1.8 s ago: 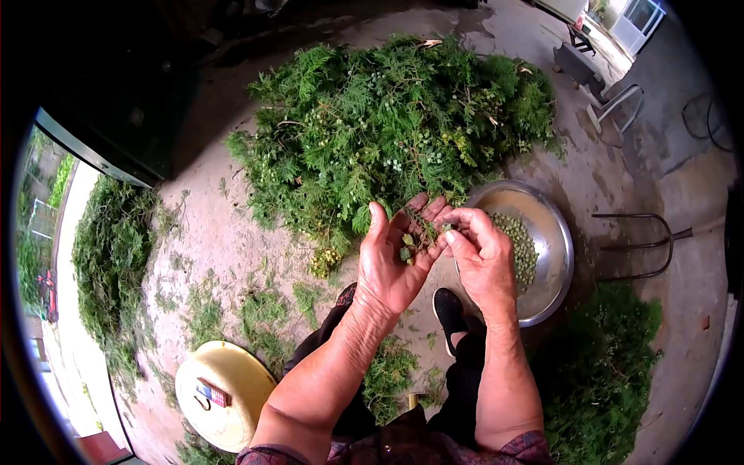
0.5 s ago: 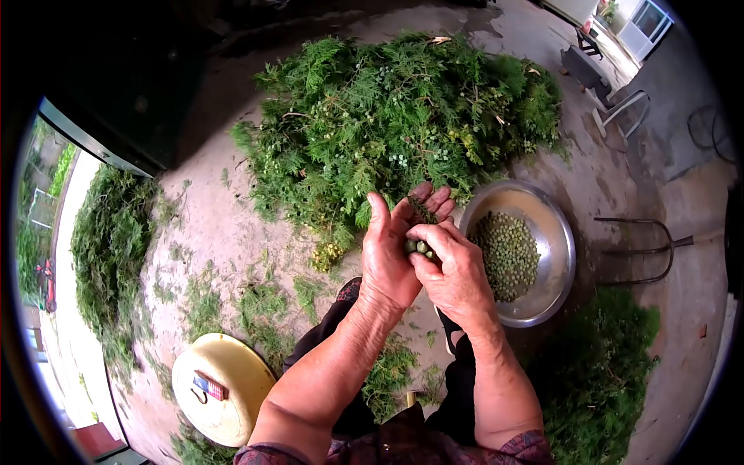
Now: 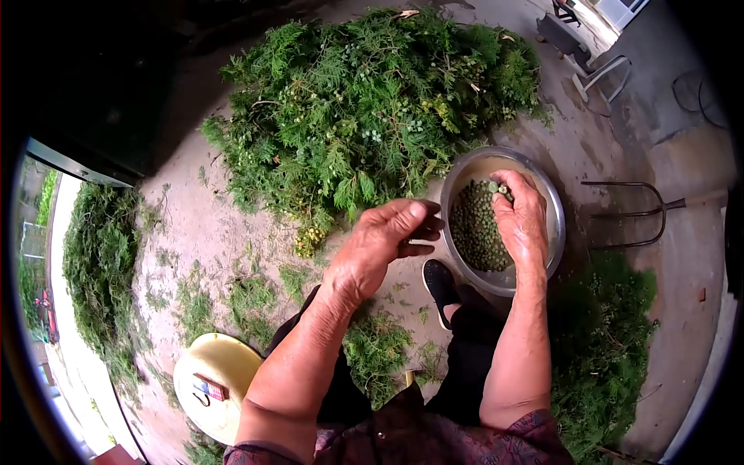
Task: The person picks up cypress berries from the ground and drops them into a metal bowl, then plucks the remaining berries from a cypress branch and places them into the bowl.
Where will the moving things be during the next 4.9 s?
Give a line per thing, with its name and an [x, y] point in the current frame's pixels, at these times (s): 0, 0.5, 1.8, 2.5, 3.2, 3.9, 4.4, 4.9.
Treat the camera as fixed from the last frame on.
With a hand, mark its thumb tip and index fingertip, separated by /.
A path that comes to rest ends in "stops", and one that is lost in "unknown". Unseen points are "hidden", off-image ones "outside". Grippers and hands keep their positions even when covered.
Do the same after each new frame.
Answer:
left hand: [423, 205]/[437, 211] [454, 326]/[459, 298] [449, 305]/[453, 289] [437, 302]/[441, 284] [426, 292]/[426, 285] [406, 306]/[410, 283] [380, 298]/[389, 269] [388, 296]/[396, 271]
right hand: [500, 196]/[498, 174] [535, 212]/[536, 197] outside outside outside [398, 178]/[400, 160] [391, 157]/[395, 141] [389, 164]/[391, 156]

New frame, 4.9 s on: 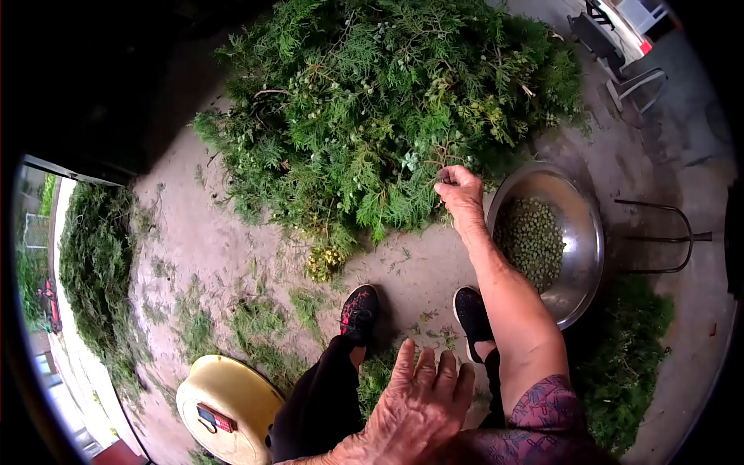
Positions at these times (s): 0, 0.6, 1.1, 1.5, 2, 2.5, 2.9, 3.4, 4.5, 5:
green cypress branch: [442, 157] [495, 435] outside outside outside outside outside outside outside outside
left hand: [449, 400]/[460, 368] outside outside outside outside outside outside outside outside outside
right hand: [436, 186]/[438, 176] [470, 462]/outside outside outside outside outside outside outside outside outside

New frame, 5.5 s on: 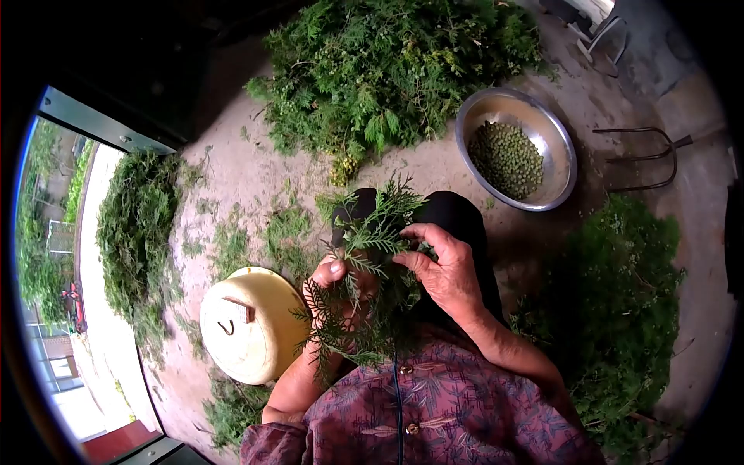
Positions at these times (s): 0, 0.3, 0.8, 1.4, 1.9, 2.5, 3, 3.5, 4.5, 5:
green cypress branch: [364, 273] [365, 275] [359, 277] [351, 278] [361, 276] [363, 274] [356, 272] [366, 268] [360, 270] [382, 283]
handful of green cypress berries: hidden hidden hidden [437, 256] hidden hidden [467, 235] [553, 164] hidden hidden
left hand: [335, 263]/[353, 283] [323, 263]/[340, 280] [328, 267]/[347, 277] [316, 258]/[332, 276] [318, 260]/[333, 278] [327, 259]/[342, 282] [310, 254]/[321, 274] [315, 252]/[330, 270] [329, 255]/[340, 278] [378, 302]/[371, 302]
right hand: [402, 251]/[410, 239] [445, 220]/[442, 221] [392, 269]/[386, 261] [445, 252]/[435, 245] [403, 274]/[395, 258] [398, 285]/[394, 260] [469, 233]/[460, 216] [570, 153]/[559, 147] [381, 272]/[379, 255] [462, 224]/[454, 228]

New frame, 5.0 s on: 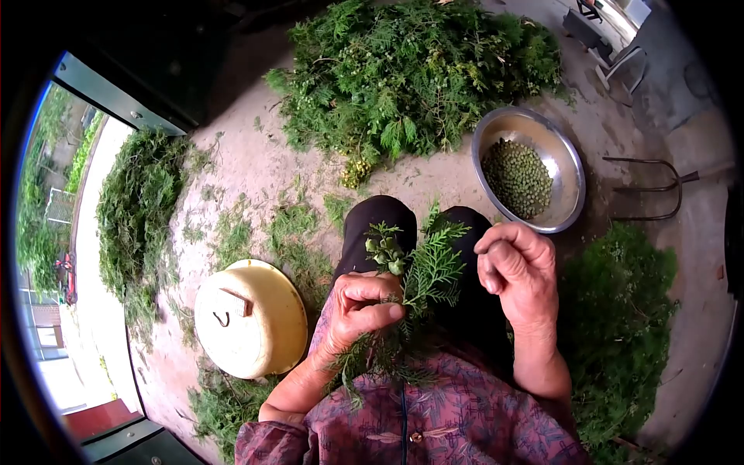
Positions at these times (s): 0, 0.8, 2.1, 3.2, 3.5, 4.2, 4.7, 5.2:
green cypress branch: [403, 296] [417, 278] [406, 296] [402, 291] [394, 282] [405, 288] stops
handful of green cypress berries: hidden hidden [454, 282] [485, 248] [493, 237] [460, 247] [453, 249] [445, 250]
left hand: [398, 315]/[390, 314] [417, 295]/[416, 270] [417, 300]/[430, 275] [406, 271]/[406, 249] [396, 269]/[394, 247] [419, 335]/[452, 306] [452, 274]/[464, 250] [430, 245]/[427, 245]
right hand: [493, 249]/[484, 251] [428, 276]/[434, 271] [436, 305]/[447, 267] [508, 236]/[482, 227] [530, 221]/[490, 213] [502, 225]/[451, 223] [488, 235]/[437, 233] [466, 249]/[439, 235]

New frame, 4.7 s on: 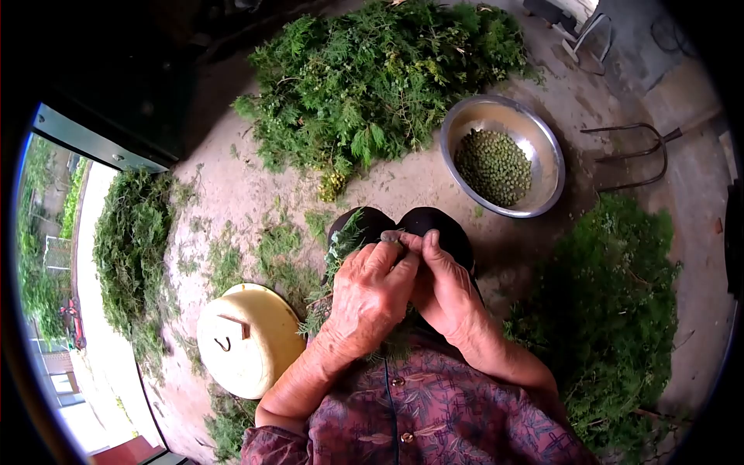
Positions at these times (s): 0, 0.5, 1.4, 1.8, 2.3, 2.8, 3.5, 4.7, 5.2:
green cypress branch: [355, 279] [355, 279] [355, 279] [371, 294] [356, 297] [359, 308] [362, 306] [345, 304] [360, 305]
handful of green cypress berries: hidden hidden hidden hidden hidden hidden [388, 272] [377, 288] [411, 272]
left hand: [407, 275]/[415, 250] [383, 250]/[382, 250] [323, 307]/[306, 286] [353, 282]/[335, 283] [347, 302]/[350, 291] [358, 306]/[362, 300] [354, 304]/[357, 304] [360, 305]/[357, 323] [366, 305]/[372, 309]
right hand: [438, 232]/[390, 237] [416, 249]/[391, 239] [552, 145]/[541, 141] [517, 158]/[508, 153] [373, 323]/[361, 300] [374, 299]/[371, 278] [393, 270]/[386, 268] [364, 300]/[363, 284] [398, 280]/[397, 277]

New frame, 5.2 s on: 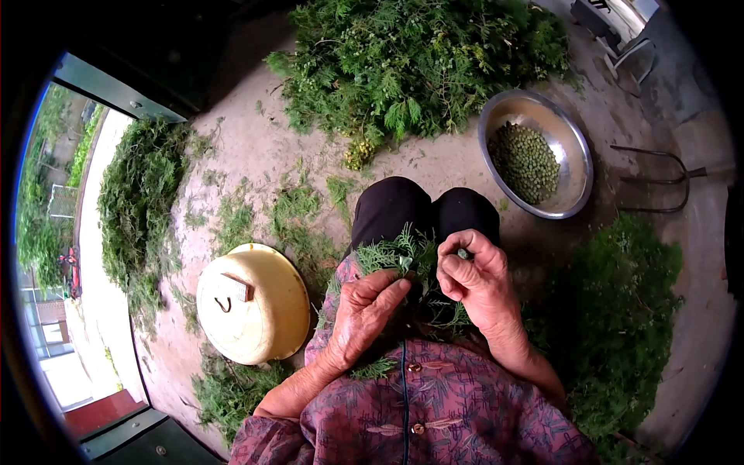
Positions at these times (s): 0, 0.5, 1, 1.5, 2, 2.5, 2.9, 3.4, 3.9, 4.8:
green cypress branch: [407, 282] [411, 287] [395, 274] [433, 262] [417, 235] [417, 235] [417, 235] [417, 235] [414, 272] [244, 290]
handful of green cypress berries: [462, 253] [467, 246] [471, 240] [476, 233] [462, 244] [437, 252] [445, 263] [560, 182] hidden hidden
left hand: [403, 283]/[407, 288] [403, 278]/[407, 280] [391, 274]/[393, 249] [415, 274]/[401, 230] [424, 277]/[424, 247] [421, 272]/[417, 258] [414, 290]/[418, 275] [358, 280]/[365, 257] [392, 277]/[394, 255] [258, 253]/[278, 244]
right hand: [448, 260]/[445, 257] [440, 242]/[441, 242] [402, 287]/[406, 266] [492, 216]/[469, 218] [487, 220]/[457, 223] [452, 238]/[433, 234] [432, 265]/[429, 251] [574, 168]/[566, 162] [604, 167]/[597, 157] [467, 163]/[458, 160]

